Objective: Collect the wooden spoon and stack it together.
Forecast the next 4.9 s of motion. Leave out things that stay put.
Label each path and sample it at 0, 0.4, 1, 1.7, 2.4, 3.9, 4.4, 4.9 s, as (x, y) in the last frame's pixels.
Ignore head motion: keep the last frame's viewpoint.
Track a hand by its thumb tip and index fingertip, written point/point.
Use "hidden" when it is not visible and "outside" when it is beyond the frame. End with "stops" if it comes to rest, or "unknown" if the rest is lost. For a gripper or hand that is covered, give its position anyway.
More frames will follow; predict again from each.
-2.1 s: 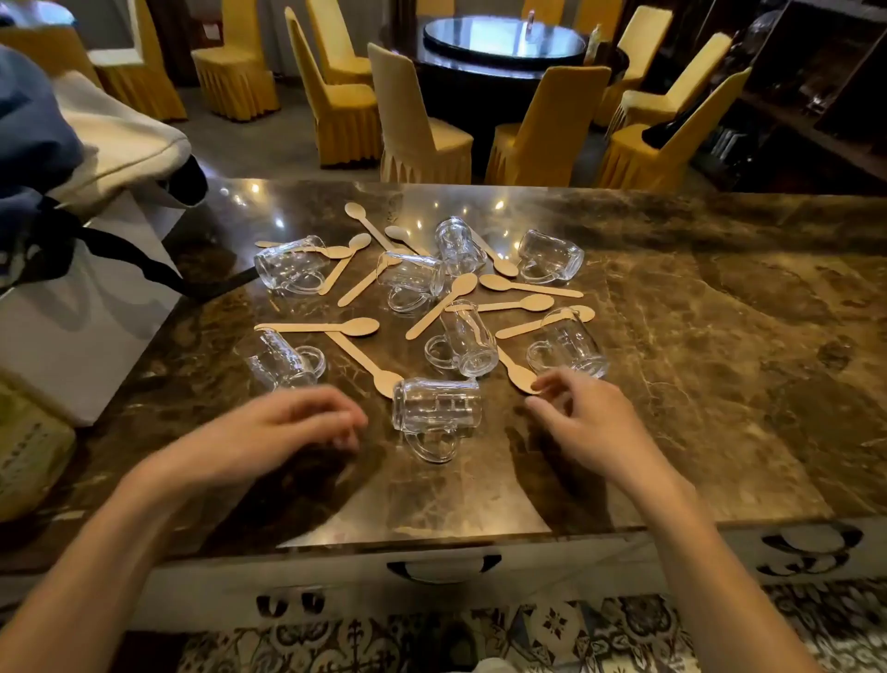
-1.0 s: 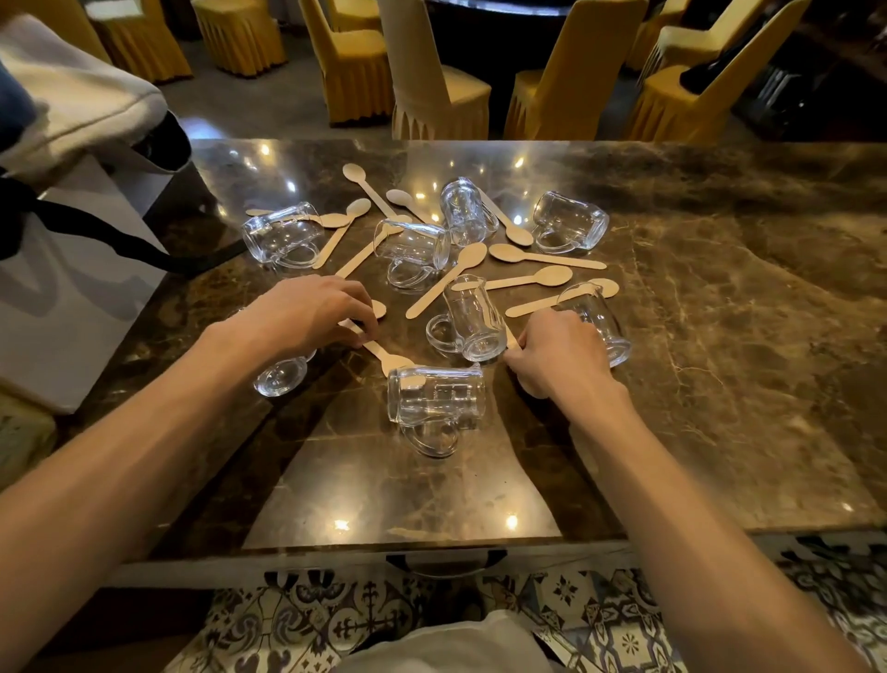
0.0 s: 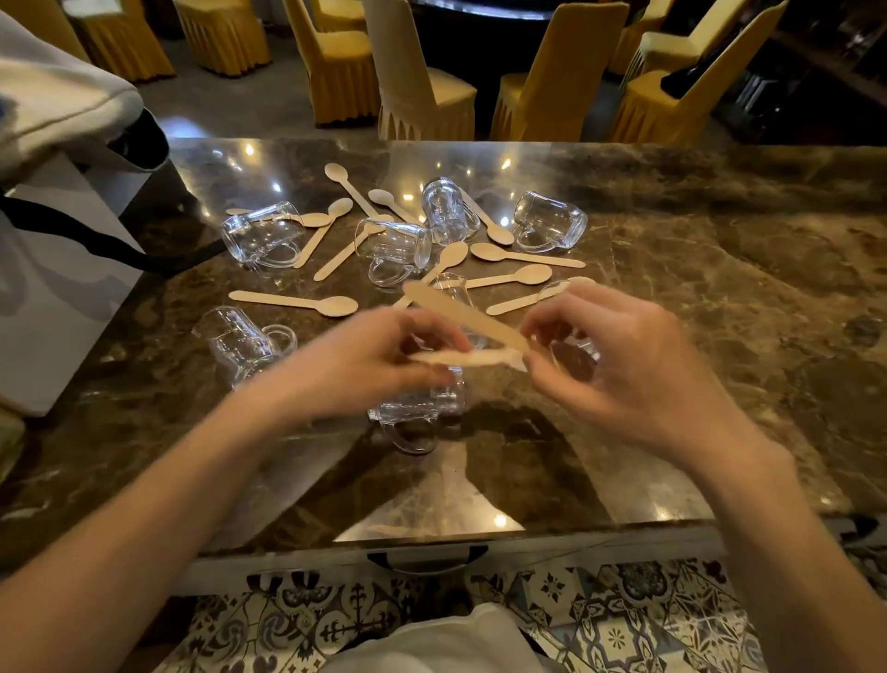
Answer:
wooden spoon: (464, 358) (548, 460) (546, 467) (545, 462) (558, 461) stops
wooden spoon: (478, 321) (547, 431) (552, 454) (548, 457) (558, 458) stops
wooden spoon: (496, 279) (496, 279) (496, 279) (496, 279) (496, 279) (529, 232) (573, 278) (554, 415)
wooden spoon: (532, 298) (532, 298) (532, 298) (532, 298) (532, 298) (573, 260) (554, 371) (565, 436)
left hand: (458, 388)/(480, 364) (540, 464)/(547, 428) (541, 482)/(528, 385) (531, 474)/(539, 439) (534, 286)/(529, 266) (532, 234)/(518, 222) (571, 291)/(560, 273) (551, 424)/(546, 406)
right hand: (525, 361)/(521, 344) (591, 456)/(577, 439) (591, 471)/(584, 455) (582, 464)/(567, 445) (604, 294)/(595, 286) (613, 269)/(601, 241) (618, 382)/(595, 345) (611, 450)/(607, 429)

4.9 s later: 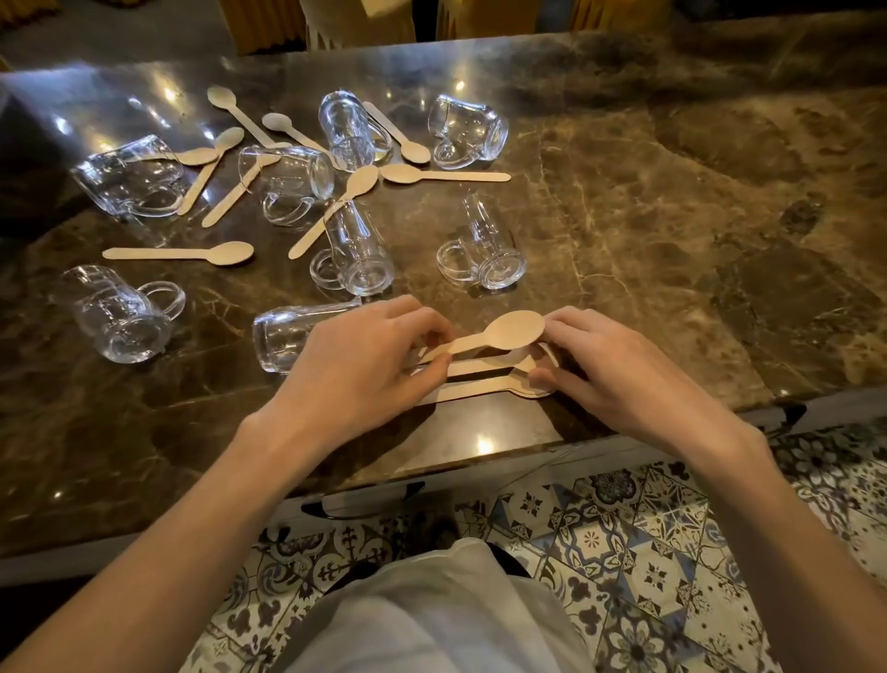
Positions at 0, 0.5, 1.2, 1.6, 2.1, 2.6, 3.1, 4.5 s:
wooden spoon: (468, 343) (482, 368) (482, 375) (467, 372) stops
wooden spoon: (485, 364) (493, 376) (483, 380) (457, 376) stops
wooden spoon: (180, 254) (180, 254) (180, 254) (180, 254) (180, 254) (187, 247) (187, 246) (223, 149)
wooden spoon: (443, 175) (443, 175) (443, 175) (443, 175) (443, 175) (429, 170) (424, 183) (382, 143)
left hand: (455, 352)/(454, 334) (468, 372)/(467, 358) (471, 373)/(474, 349) (386, 289)/(390, 267) (258, 227)/(253, 207) (199, 246)/(220, 226) (201, 253)/(211, 243) (244, 168)/(244, 139)
right hand: (526, 372)/(524, 351) (527, 391)/(522, 304) (520, 391)/(509, 316) (511, 312)/(500, 246) (423, 188)/(420, 136) (422, 178)/(416, 153) (438, 182)/(433, 171) (392, 151)/(389, 138)

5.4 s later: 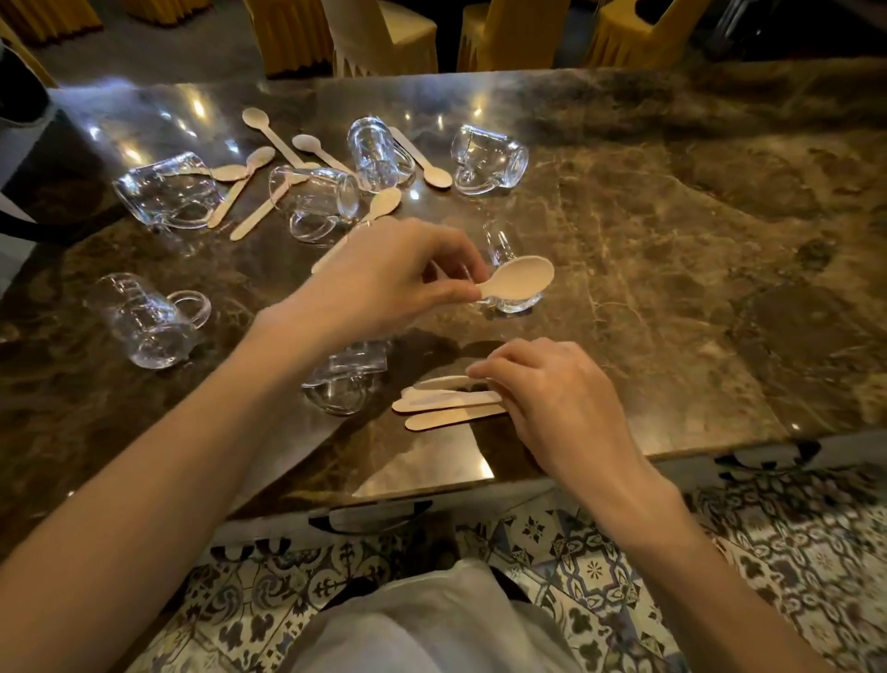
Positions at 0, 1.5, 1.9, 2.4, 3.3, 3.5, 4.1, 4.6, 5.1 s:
wooden spoon: (478, 291) (471, 351) stops
wooden spoon: (468, 382) (489, 383) stops
wooden spoon: (268, 207) (268, 207) (268, 207) (268, 207) (280, 201) (275, 196) (262, 146) (318, 142) (421, 230)
wooden spoon: (360, 226) (360, 226) (360, 226) (360, 226) (354, 234) (349, 232) (343, 215) (356, 219) (421, 298)
left hand: (485, 294)/(490, 280) (446, 256)/(457, 250) (336, 157)/(337, 125) (266, 142)/(266, 136) (296, 179)/(287, 174) (293, 176)/(288, 174) (288, 128)/(282, 123) (334, 132)/(340, 119) (443, 229)/(455, 216)
right hand: (495, 399)/(473, 370) (468, 280)/(465, 264) (406, 187)/(395, 170) (379, 202)/(357, 184) (376, 214)/(356, 215) (373, 214)/(356, 218) (370, 202)/(357, 200) (393, 215)/(385, 207) (466, 298)/(454, 289)

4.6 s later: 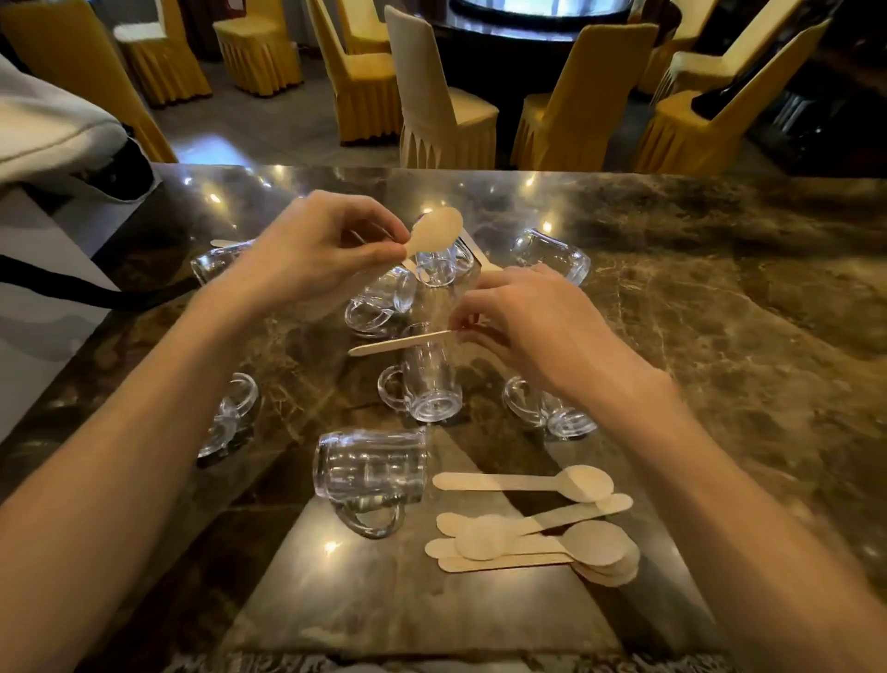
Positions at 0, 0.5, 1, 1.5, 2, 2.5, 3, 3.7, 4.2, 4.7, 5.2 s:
wooden spoon: (388, 261) (486, 376) (533, 481) (547, 495) (539, 498) (520, 499) stops
wooden spoon: (416, 340) (478, 452) (518, 536) (524, 526) stops
wooden spoon: (229, 244) (229, 244) (229, 244) (229, 244) (229, 244) (229, 244) (229, 244) (229, 244) (256, 238) (278, 234) (299, 205)
wooden spoon: (480, 255) (480, 255) (480, 255) (480, 255) (480, 255) (480, 255) (480, 255) (480, 255) (479, 256) (481, 254) (476, 222)
left hand: (405, 252)/(412, 237) (508, 370)/(521, 354) (542, 469)/(548, 461) (559, 474)/(563, 468) (562, 478)/(560, 472) (530, 381)/(541, 373) (367, 224)/(374, 219) (280, 248)/(296, 242) unknown
right hand: (453, 334)/(445, 323) (523, 437)/(510, 422) (559, 521)/(552, 516) (559, 517)/(551, 505) (545, 516)/(545, 504) (526, 397)/(525, 382) (483, 251)/(484, 252) (462, 237)/(475, 234) (470, 240)/(480, 228) (466, 238)/(476, 228) (454, 199)/(460, 192)

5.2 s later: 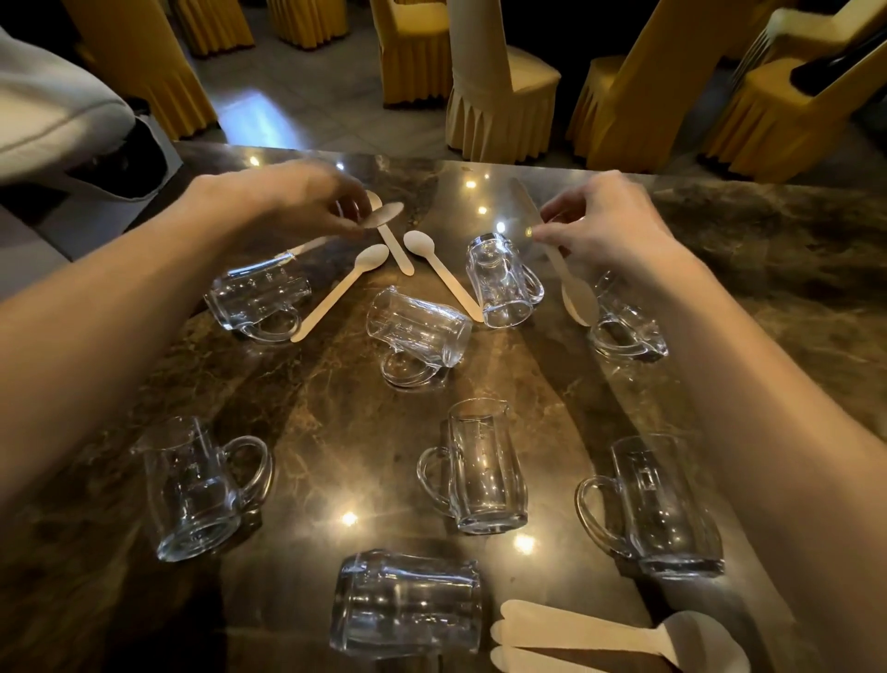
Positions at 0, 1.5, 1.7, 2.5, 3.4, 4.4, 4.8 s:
wooden spoon: (333, 236) (602, 560) (628, 628) (672, 639) (613, 609) stops
wooden spoon: (554, 255) (588, 637) (562, 642) hidden (610, 635) stops
left hand: (373, 232)/(370, 225) (622, 605)/(621, 552) (658, 668)/(648, 609) (670, 645)/(683, 642) (504, 395)/(509, 371) (365, 282)/(341, 269) (363, 277)/(342, 267)
right hand: (530, 225)/(537, 213) outside outside outside (541, 454)/(531, 422) (427, 251)/(440, 235) (439, 253)/(448, 223)

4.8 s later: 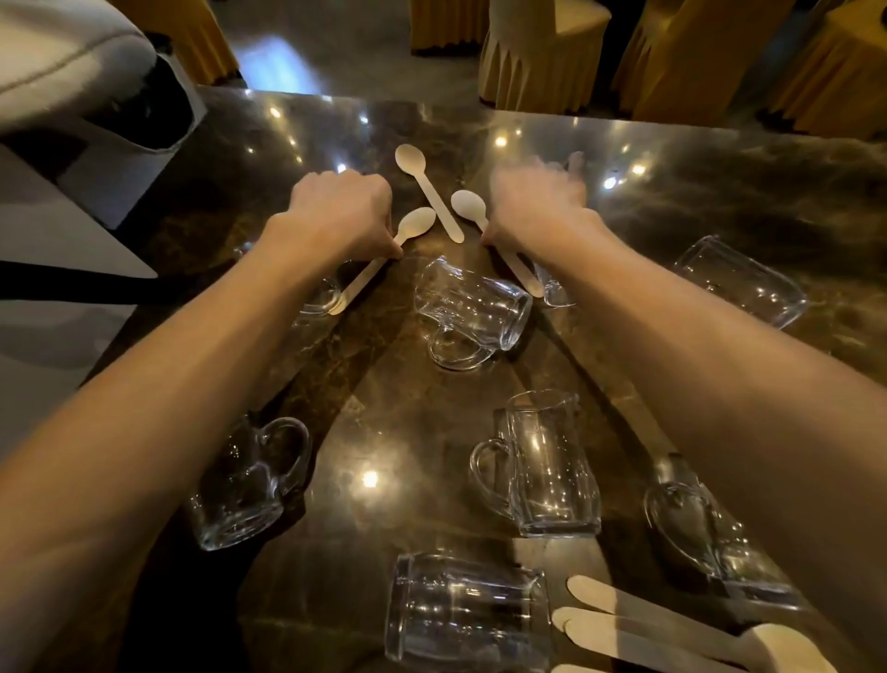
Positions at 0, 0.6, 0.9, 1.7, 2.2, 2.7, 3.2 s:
wooden spoon: (381, 260) (404, 217) (425, 164) (700, 398) outside outside outside
wooden spoon: (499, 246) (481, 160) (535, 140) (817, 611) outside outside outside
left hand: (406, 245)/(382, 232) (425, 204)/(413, 203) (441, 169)/(427, 162) (649, 420)/(654, 377) outside/(755, 646) outside outside
right hand: (491, 219)/(502, 185) (480, 157)/(489, 148) (548, 136)/(550, 136) (824, 590)/(783, 522) outside outside outside

